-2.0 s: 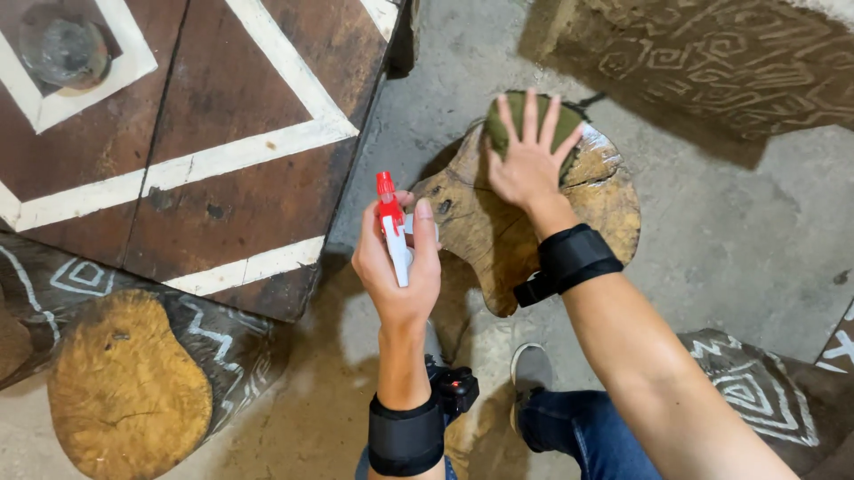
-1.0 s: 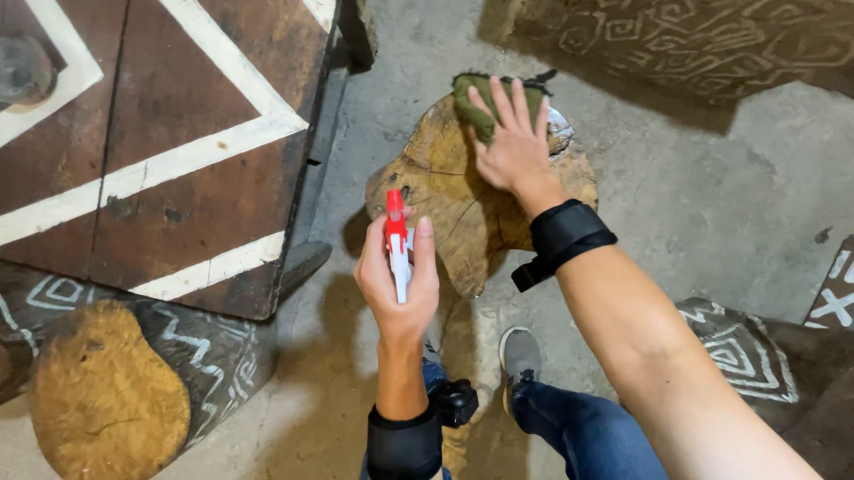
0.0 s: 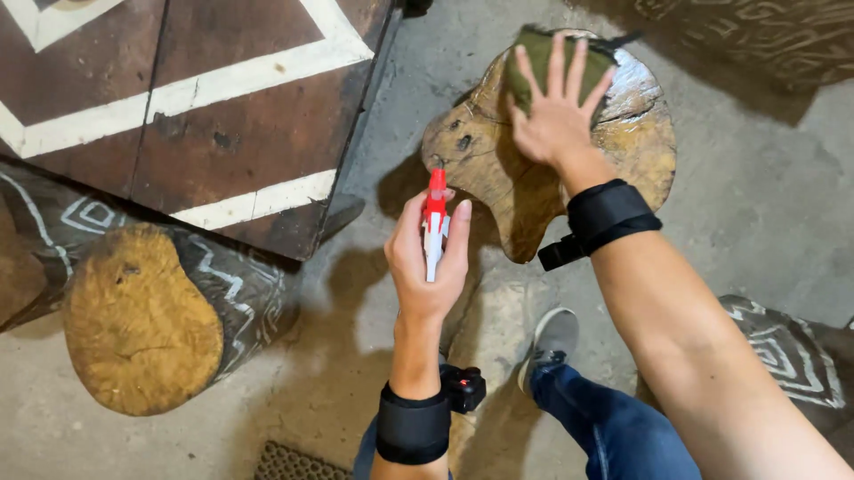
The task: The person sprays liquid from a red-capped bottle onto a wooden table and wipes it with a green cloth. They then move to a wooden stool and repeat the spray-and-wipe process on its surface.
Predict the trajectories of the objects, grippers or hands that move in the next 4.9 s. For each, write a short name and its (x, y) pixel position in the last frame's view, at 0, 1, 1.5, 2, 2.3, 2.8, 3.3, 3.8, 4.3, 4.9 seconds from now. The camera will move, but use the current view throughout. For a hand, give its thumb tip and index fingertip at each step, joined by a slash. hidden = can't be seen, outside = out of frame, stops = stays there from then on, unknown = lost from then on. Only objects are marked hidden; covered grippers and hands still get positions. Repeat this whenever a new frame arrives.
white spray bottle with red nozzle: (435, 224) (457, 240) (480, 243) (443, 255) (415, 262) (471, 256) (528, 260) (527, 258) (477, 262) (466, 273)
green cloth: (560, 72) (495, 152) (612, 124) (648, 137) (561, 138) (503, 186) (610, 142) (646, 189) (538, 204) (499, 236)
left hand: (462, 205)/(444, 193) (488, 221)/(471, 211) (511, 228)/(495, 221) (471, 236)/(456, 230) (441, 242)/(424, 235) (502, 243)/(487, 233) (561, 250)/(544, 241) (556, 248)/(543, 240) (504, 251)/(489, 241) (494, 257)/(479, 246)
right hand: (509, 102)/(522, 45) (484, 198)/(462, 149) (574, 149)/(581, 103) (600, 150)/(629, 104) (517, 167)/(531, 114) (488, 227)/(475, 181) (583, 177)/(583, 127) (596, 210)/(629, 166) (505, 244)/(507, 191) (503, 240)/(487, 221)

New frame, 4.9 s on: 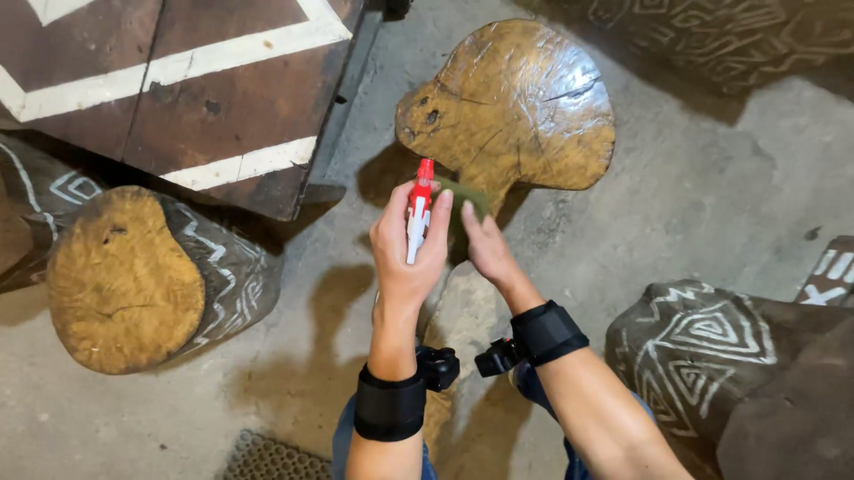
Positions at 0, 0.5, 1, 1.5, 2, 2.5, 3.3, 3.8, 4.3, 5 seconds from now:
white spray bottle with red nozzle: (420, 211) (396, 273) hidden hidden hidden hidden hidden hidden hidden hidden
green cloth: (462, 207) (547, 257) (614, 434) outside hidden hidden hidden hidden hidden hidden
left hand: (444, 195)/(432, 187) (444, 251)/(423, 229) unknown
right hand: (464, 208)/(452, 195) (612, 255)/(560, 223) outside/(661, 357) unknown

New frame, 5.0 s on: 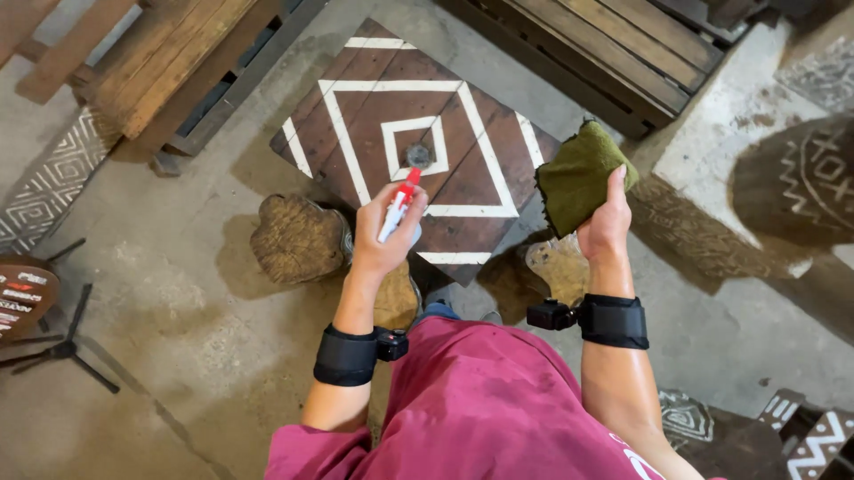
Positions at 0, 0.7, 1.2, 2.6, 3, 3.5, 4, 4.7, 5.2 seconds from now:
white spray bottle with red nozzle: (399, 211) (335, 221) (369, 227) (392, 193) (395, 184) (395, 188) (386, 181) (377, 195) (364, 203)
green cloth: (582, 177) (485, 131) (507, 108) (409, 155) (414, 154) (411, 143) (392, 139) (383, 133) (370, 139)
left hand: (422, 199)/(420, 195) (352, 209)/(350, 209) (380, 204)/(371, 203) (398, 178)/(392, 188) (399, 171)/(397, 185) (398, 174)/(401, 193) (392, 167)/(389, 182) (382, 184)/(368, 183) (368, 191)/(359, 190)
right hand: (623, 168)/(591, 154) (540, 120)/(512, 119) (538, 95)/(505, 99) (444, 157)/(433, 166) (448, 152)/(436, 160) (443, 140)/(434, 148) (424, 131)/(416, 136) (389, 137)/(400, 123) (375, 155)/(377, 134)

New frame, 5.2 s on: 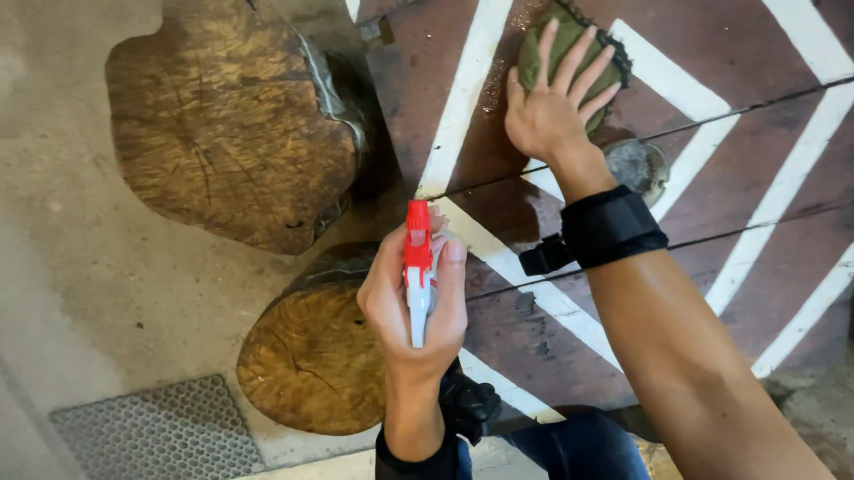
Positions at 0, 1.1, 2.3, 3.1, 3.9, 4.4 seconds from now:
white spray bottle with red nozzle: (419, 271) (375, 203) (370, 58) (326, 161) (514, 218) (685, 136)
green cloth: (571, 64) (437, 55) outside (474, 39) (473, 111) (473, 111)
round glass ashtray: (632, 172) (632, 172) (632, 172) (632, 172) (632, 172) (686, 139)
left hand: (453, 242)/(430, 217) (404, 170)/(365, 146) (413, 10)/outside (369, 123)/(320, 87) (559, 192)/(524, 165) (736, 124)/(716, 91)
right hand: (511, 74)/(555, 22) (400, 116)/(377, 48) (538, 6)/outside (433, 93)/(433, 15) (561, 186)/(655, 113) (604, 151)/(725, 99)

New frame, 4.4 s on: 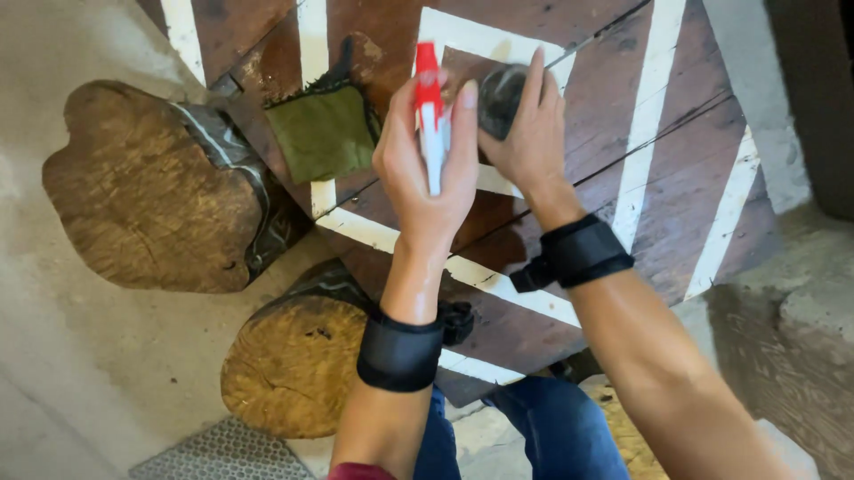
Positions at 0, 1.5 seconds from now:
white spray bottle with red nozzle: (431, 117) (251, 252)
green cloth: (322, 133) (345, 65)
round glass ashtray: (507, 101) (419, 40)
left hand: (467, 96)/(436, 75) (258, 215)/(234, 206)
right hand: (472, 126)/(549, 49) (349, 106)/(325, 50)

